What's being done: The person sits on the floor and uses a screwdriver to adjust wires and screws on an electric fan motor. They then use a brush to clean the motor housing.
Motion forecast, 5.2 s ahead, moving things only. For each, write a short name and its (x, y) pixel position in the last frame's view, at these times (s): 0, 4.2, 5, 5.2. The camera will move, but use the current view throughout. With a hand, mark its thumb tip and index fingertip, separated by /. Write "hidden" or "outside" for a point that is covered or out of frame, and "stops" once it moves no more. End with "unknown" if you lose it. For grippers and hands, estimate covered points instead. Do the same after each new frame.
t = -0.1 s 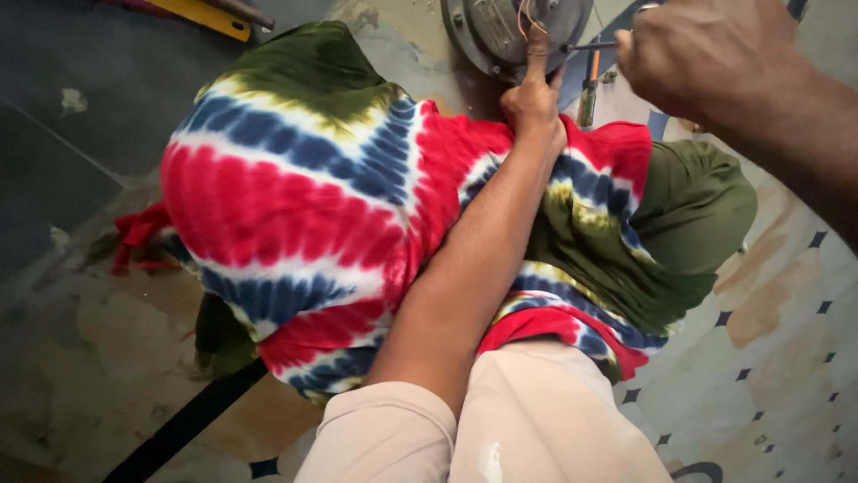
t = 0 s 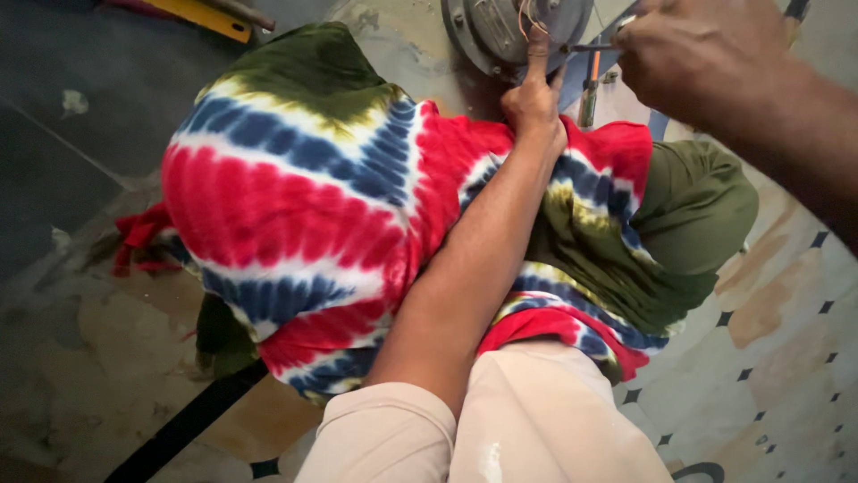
blue-handled screwdriver: (621, 46) hidden hidden (480, 1)
small metal screw: hidden (546, 51) (564, 45) (600, 45)
right hand: (637, 57)/(630, 54) (549, 57)/(549, 51) (575, 42)/(580, 35) (619, 46)/(622, 40)

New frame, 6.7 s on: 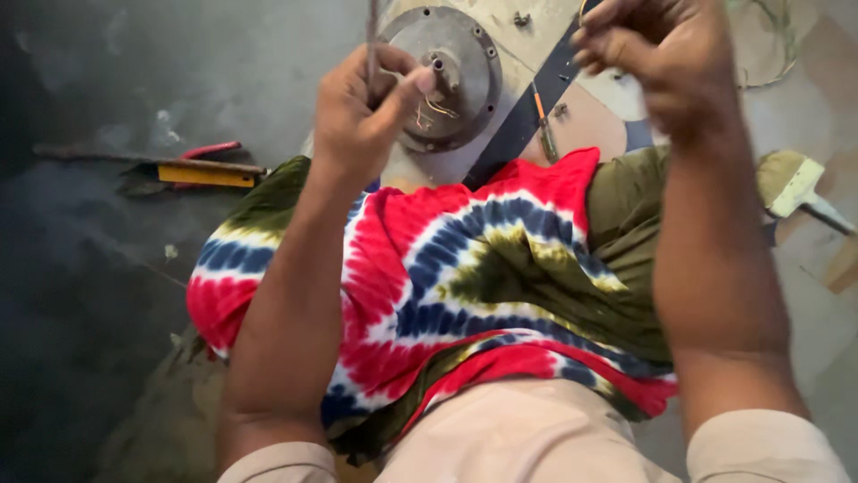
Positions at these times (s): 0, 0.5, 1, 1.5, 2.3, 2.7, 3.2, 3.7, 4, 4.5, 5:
blue-handled screwdriver: (371, 101) (321, 96) (350, 95) (497, 155) (511, 130) (512, 131) (511, 111) (485, 114) (475, 120) (482, 120) (488, 115)
left hand: (423, 79)/(414, 82) (273, 25)/(325, 46) (313, 30)/(348, 42) (465, 140)/(487, 136) (499, 127)/(522, 128) (498, 127)/(521, 126) (498, 122)/(519, 116) (492, 115)/(519, 108) stops
right hand: (595, 43)/(594, 40) (606, 69)/(604, 59) (590, 37)/(601, 26) (493, 165)/(502, 141) (490, 151)/(491, 126) (491, 152)/(494, 129) (489, 126)/(499, 110) (448, 135)/(473, 120) (442, 146)/(441, 132) (445, 139)/(458, 117) (458, 139)/(480, 120)

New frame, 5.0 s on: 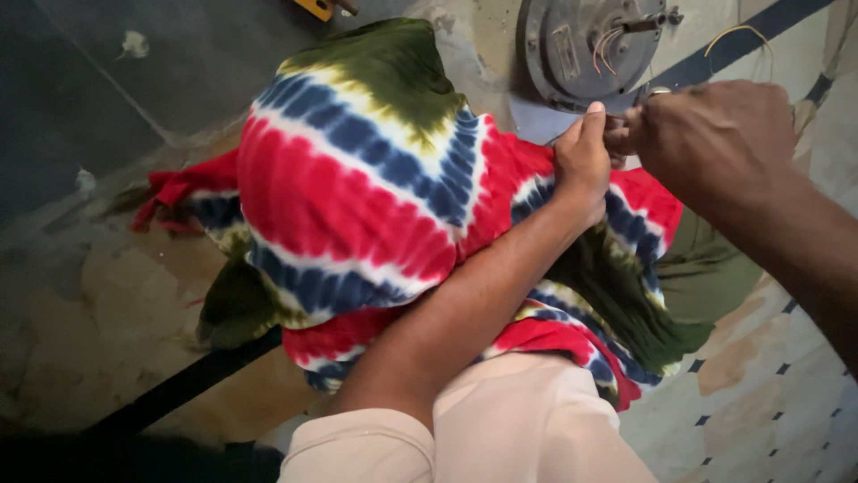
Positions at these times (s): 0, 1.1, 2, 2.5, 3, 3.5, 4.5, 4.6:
blue-handled screwdriver: (622, 121) (619, 128) (614, 124) (691, 139) hidden hidden outside outside
left hand: (595, 107)/(621, 124) (593, 107)/(609, 123) (576, 100)/(591, 110) (670, 58)/(681, 93) outside outside outside outside
right hand: (622, 138)/(654, 134) (636, 146)/(662, 149) (647, 154)/(661, 156) (758, 136)/(729, 121) (573, 108)/(581, 105) (571, 107)/(578, 101) (576, 97)/(588, 89) (576, 95)/(586, 91)

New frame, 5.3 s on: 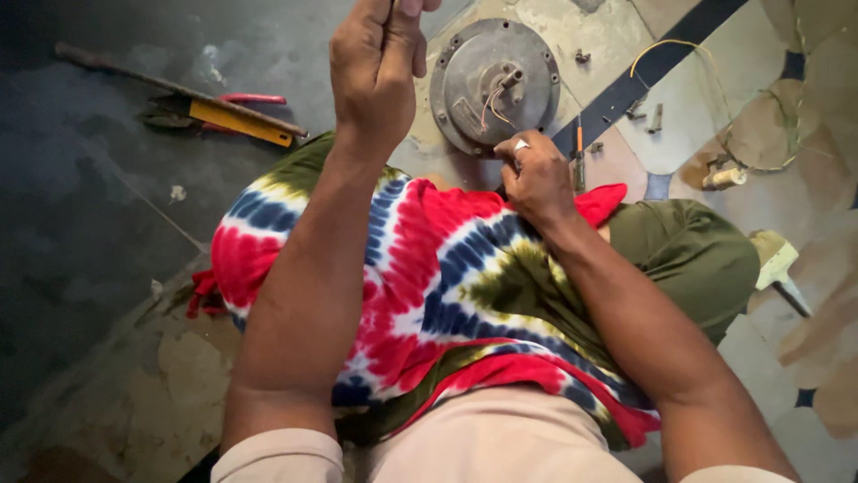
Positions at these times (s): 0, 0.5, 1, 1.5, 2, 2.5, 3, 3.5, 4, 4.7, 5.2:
blue-handled screwdriver: hidden hidden hidden (467, 112) (476, 143) (457, 158) (473, 147) (488, 136) (471, 158) (466, 166) (410, 105)
small metal screw: (493, 153) hidden hidden hidden (535, 144) (528, 139) (537, 131) (536, 136) (532, 142) hidden hidden
left hand: outside/(428, 0) (403, 3)/(411, 42) (425, 6)/(431, 30) (512, 100)/(496, 99) (530, 134)/(527, 147) (516, 133)/(515, 139) (531, 130)/(527, 128) (532, 129)/(526, 130) (532, 134)/(522, 142) (518, 103)/(513, 127) (427, 2)/(447, 39)
right hand: (504, 161)/(500, 151) (513, 151)/(514, 142) (498, 163)/(498, 155) (522, 151)/(526, 147) (534, 153)/(551, 147) (531, 152)/(547, 140) (542, 148)/(553, 138) (536, 154)/(546, 142) (538, 159)/(542, 141) (565, 147)/(571, 136) (602, 174)/(603, 164)

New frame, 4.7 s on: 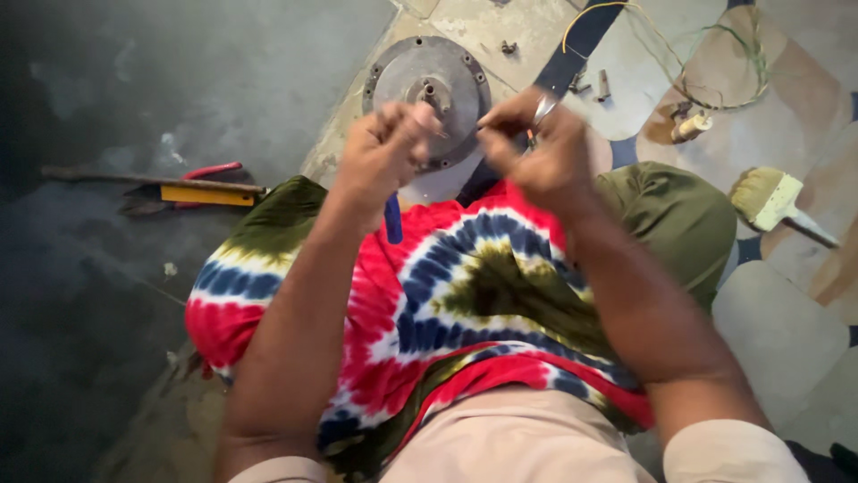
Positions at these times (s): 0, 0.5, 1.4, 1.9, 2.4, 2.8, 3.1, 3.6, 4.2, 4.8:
blue-handled screwdriver: (390, 181) (312, 143) (454, 109) (487, 124) (440, 142) (438, 147) (435, 154) (563, 105) (618, 102) (629, 118)
left hand: (417, 109)/(427, 131) (287, 52)/(329, 74) (351, 85)/(373, 80) (403, 121)/(401, 103) (414, 131)/(420, 105) (420, 130)/(420, 111) (420, 128)/(419, 112) (413, 165)/(411, 160) (413, 162)/(400, 161) (410, 168)/(406, 157)
right hand: (489, 135)/(492, 122) (581, 138)/(581, 127) (502, 119)/(502, 107) (480, 144)/(480, 118) (449, 151)/(431, 131) (448, 157)/(427, 135) (441, 163)/(423, 143) (590, 71)/(591, 60) (665, 51)/(657, 47) (669, 55)/(653, 61)

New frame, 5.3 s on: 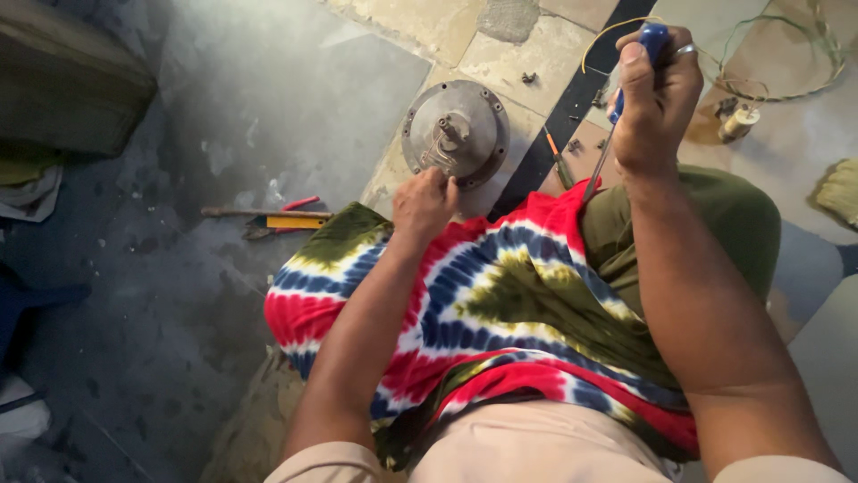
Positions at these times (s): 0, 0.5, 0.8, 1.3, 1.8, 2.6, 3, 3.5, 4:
blue-handled screwdriver: (618, 113) (615, 113) (610, 112) (608, 118) (602, 119) stops
right hand: (634, 47)/(627, 58) (630, 49)/(627, 60) (625, 49)/(619, 61) (622, 52)/(618, 64) (614, 56)/(608, 68) (612, 59)/(609, 64) (610, 56)/(609, 64) (611, 53)/(609, 63) (609, 61)/(608, 66)

